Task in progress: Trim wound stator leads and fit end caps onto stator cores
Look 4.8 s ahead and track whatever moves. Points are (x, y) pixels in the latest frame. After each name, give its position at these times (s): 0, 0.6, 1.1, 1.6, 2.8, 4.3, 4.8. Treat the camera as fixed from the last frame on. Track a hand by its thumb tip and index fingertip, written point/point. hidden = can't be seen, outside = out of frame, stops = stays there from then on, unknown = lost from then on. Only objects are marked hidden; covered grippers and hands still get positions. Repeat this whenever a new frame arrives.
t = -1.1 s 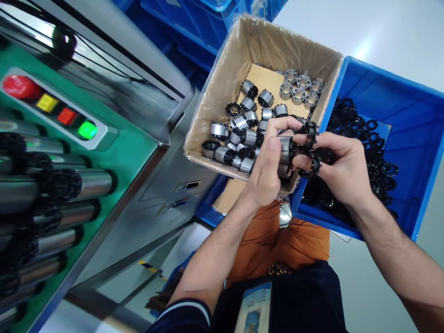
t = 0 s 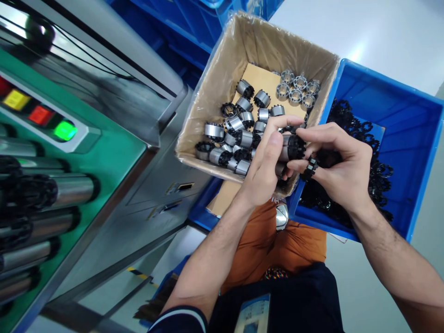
silver stator core: (285, 146) (268, 142) (271, 134) (288, 152) (295, 160) (299, 159) (285, 157)
black plastic end cap: (296, 146) (280, 140) hidden hidden hidden hidden hidden
black plastic end cap: (309, 168) (332, 157) (317, 152) (301, 149) hidden (318, 154) (316, 152)
left hand: (281, 128)/(301, 125) (293, 148)/(288, 131) (297, 130)/(270, 111) (273, 126)/(308, 123) (331, 172)/(314, 161) (332, 171)/(310, 168) (322, 167)/(306, 161)
right hand: (285, 165)/(293, 137) (305, 142)/(296, 135) (300, 151)/(316, 140) (296, 146)/(301, 139) (330, 147)/(305, 146) (349, 146)/(365, 126) (317, 159)/(320, 144)

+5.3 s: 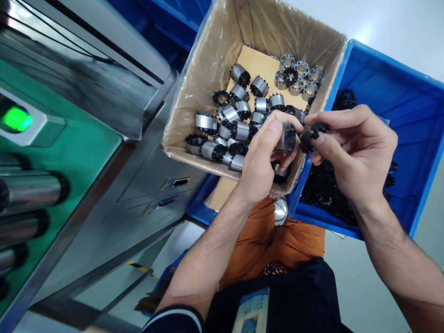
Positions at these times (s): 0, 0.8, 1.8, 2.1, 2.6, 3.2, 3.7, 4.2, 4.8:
black plastic end cap: (312, 137) (300, 139) hidden hidden hidden hidden hidden hidden hidden
silver stator core: hidden hidden hidden hidden hidden (283, 64) (290, 149) (291, 141) (294, 140)
silver stator core: hidden hidden hidden hidden hidden (274, 100) (283, 132) (292, 167) (293, 167)
black plastic end cap: hidden hidden hidden hidden hidden hidden (323, 136) (307, 142) (304, 142)
handful of black end caps: hidden hidden hidden hidden hidden (356, 122) (348, 133) (337, 140) (335, 149)
left hand: (279, 113)/(298, 134) (290, 116)/(310, 132) (309, 85)/(301, 63) (288, 95)/(289, 68) (282, 94)/(284, 74) (279, 15)/(290, 72) (343, 158)/(306, 148) (293, 136)/(306, 118) (292, 137)/(314, 124)
right hand: (303, 135)/(316, 123) (300, 137)/(296, 128) (312, 150)/(317, 134) (311, 154)/(312, 144) (325, 151)/(317, 149) (352, 101)/(350, 99) (316, 144)/(314, 124) (305, 133)/(299, 127) (307, 134)/(298, 138)

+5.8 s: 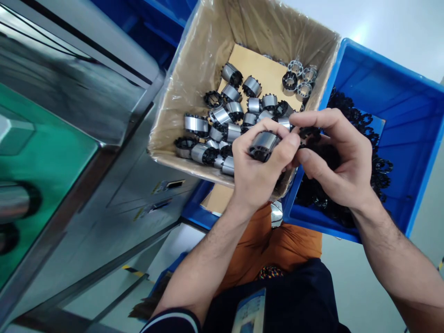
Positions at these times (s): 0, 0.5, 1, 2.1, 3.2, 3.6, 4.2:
silver stator core: (264, 145) (281, 133) (279, 143) (277, 141) stops
silver stator core: (277, 165) (280, 166) (277, 167) (276, 169) (275, 166) (276, 167) (281, 173)
handful of black end caps: (319, 143) (323, 140) (330, 150) (322, 151) stops
left hand: (309, 129)/(292, 152) (289, 127)/(297, 112) (281, 121)/(289, 128) (276, 132)/(288, 128) (276, 135)/(282, 123) (271, 134)/(286, 125) (290, 137)/(299, 129)
right hand: (293, 156)/(286, 125) (306, 131)/(295, 111) (292, 149)/(295, 144) (277, 163)/(288, 138) (275, 167)/(288, 125) (282, 159)/(295, 113) (284, 164)/(286, 145)

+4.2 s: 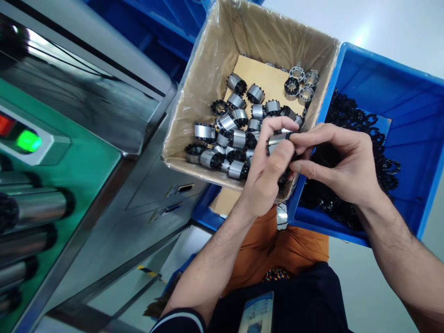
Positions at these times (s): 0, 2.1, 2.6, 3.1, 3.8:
handful of black end caps: (323, 154) (314, 147) (314, 145) (313, 146) (313, 149)
left hand: (291, 141)/(300, 133) (272, 131)/(301, 129) (281, 134)/(300, 133) (277, 129)/(300, 138) (276, 131)/(300, 128)
right hand: (286, 168)/(287, 149) (281, 175)/(294, 132) (282, 169)/(296, 132) (284, 164)/(294, 132) (280, 172)/(290, 137)

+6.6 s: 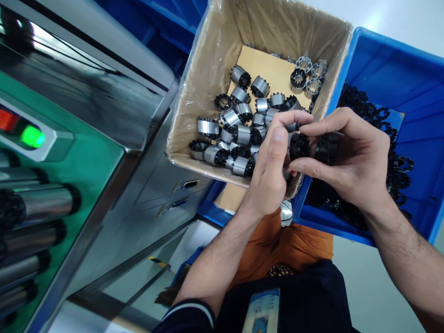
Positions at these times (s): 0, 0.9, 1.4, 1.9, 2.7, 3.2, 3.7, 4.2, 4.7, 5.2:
silver stator core: (287, 146) (286, 146) (288, 149) (273, 144) (284, 135) (289, 139) (290, 140) stops
handful of black end caps: (327, 148) (328, 148) (331, 150) (346, 138) (310, 131) (313, 137) (307, 138) (302, 144) stops
left hand: (275, 129)/(307, 121) (273, 123)/(305, 125) (275, 125)/(308, 121) (276, 108)/(290, 132) (269, 113)/(292, 124) (275, 117)/(297, 127) (282, 115)/(304, 132) (280, 114)/(306, 130) (283, 111)/(304, 127) (279, 112)/(307, 126)
right hand: (283, 170)/(300, 140) (283, 173)/(298, 136) (286, 173)/(295, 138) (354, 122)/(311, 129) (298, 156)/(311, 111) (299, 155)/(302, 119) (303, 151)/(301, 122) (301, 155)/(295, 133) (303, 154)/(295, 125) (299, 158)/(295, 130)

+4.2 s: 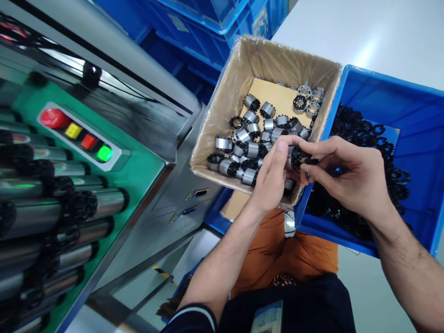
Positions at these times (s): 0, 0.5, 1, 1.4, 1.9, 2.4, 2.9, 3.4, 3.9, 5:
handful of black end caps: (300, 158) (303, 157) (301, 158) (300, 167) (292, 167) hidden hidden hidden hidden hidden
black plastic end cap: (300, 103) (300, 103) (300, 103) (300, 103) (300, 103) (300, 103) (300, 98) (346, 110) (337, 192) (360, 193)
pair of silver stator cores: hidden hidden hidden hidden hidden hidden hidden (319, 108) hidden (305, 166)
handful of black end caps: hidden hidden hidden hidden hidden hidden hidden (367, 191) (359, 191) (382, 216)
left hand: (281, 137)/(305, 147) (284, 135)/(303, 144) (281, 135)/(305, 143) (291, 139)/(310, 153) (285, 140)/(307, 156) (275, 138)/(263, 104) (297, 108)/(303, 95) (341, 125)/(346, 103) (348, 184)/(358, 169) (316, 133)/(313, 142)
right hand: (300, 168)/(294, 150) (302, 166)/(294, 144) (299, 170)/(294, 148) (299, 178)/(294, 157) (281, 181)/(288, 157) (324, 195)/(320, 180) (342, 197)/(330, 191) (364, 186)/(349, 170) (350, 186)/(344, 172) (328, 211)/(353, 175)

